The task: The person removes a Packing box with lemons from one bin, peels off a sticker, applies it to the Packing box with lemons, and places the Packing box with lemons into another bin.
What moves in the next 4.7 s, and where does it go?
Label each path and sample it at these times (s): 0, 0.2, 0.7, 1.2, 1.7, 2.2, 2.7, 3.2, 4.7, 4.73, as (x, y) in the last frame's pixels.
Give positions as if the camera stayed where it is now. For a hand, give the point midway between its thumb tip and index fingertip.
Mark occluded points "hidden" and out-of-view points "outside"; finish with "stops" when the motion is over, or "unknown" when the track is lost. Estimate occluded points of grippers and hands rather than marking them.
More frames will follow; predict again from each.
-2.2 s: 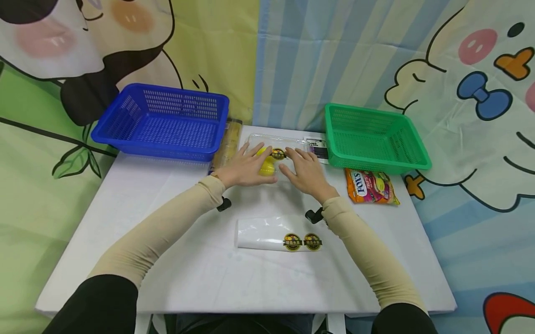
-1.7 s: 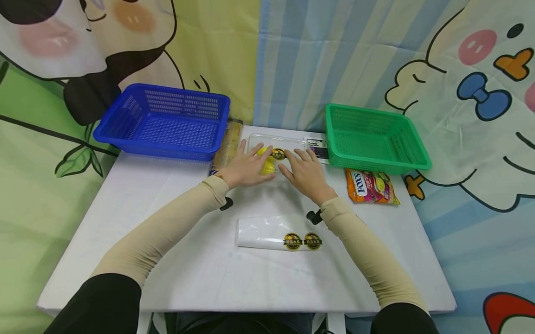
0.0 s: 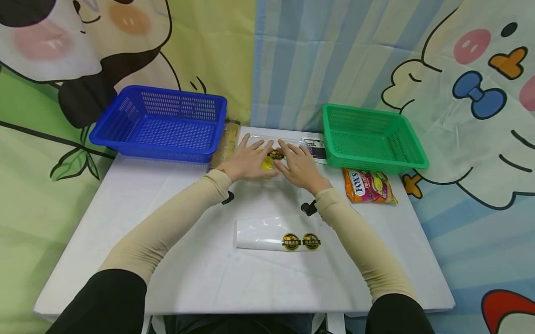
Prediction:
clear plastic box with lemons: (275, 162) (275, 162) (275, 162) (275, 162) (275, 162) (275, 162) (275, 162) (274, 163) (290, 137) (291, 136)
round black and gold sticker: (277, 154) (276, 154) (274, 155) (275, 155) (275, 155) (275, 155) (275, 155) (275, 155) (289, 128) (290, 127)
left hand: (274, 156) (276, 157) (271, 158) (266, 149) (238, 131) (236, 144) (234, 150) (241, 159) (254, 134) (256, 133)
right hand: (274, 151) (274, 150) (278, 152) (280, 153) (310, 145) (313, 151) (310, 156) (304, 158) (322, 129) (323, 128)

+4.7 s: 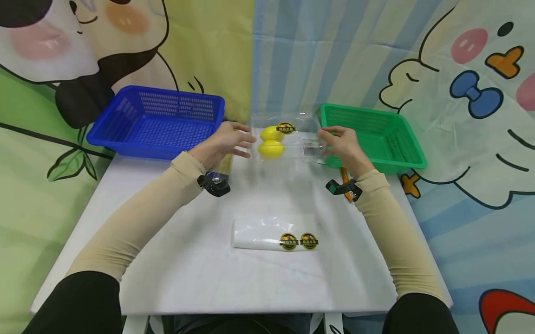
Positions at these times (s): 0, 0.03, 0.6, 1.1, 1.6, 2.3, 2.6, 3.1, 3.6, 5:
clear plastic box with lemons: (286, 137) (287, 136) (324, 125) (361, 121) (374, 123) (377, 128) (375, 130) (371, 135) (369, 136) (366, 139)
round black and gold sticker: (286, 128) (287, 127) (326, 115) (363, 111) (376, 114) (377, 120) (375, 122) (372, 127) (370, 129) (368, 132)
left hand: (251, 134) (253, 133) (293, 117) (330, 112) (345, 115) (348, 123) (349, 122) (355, 116) (356, 118) (335, 116)
right hand: (319, 129) (320, 128) (358, 119) (395, 114) (409, 116) (405, 122) (402, 126) (398, 131) (396, 133) (397, 126)

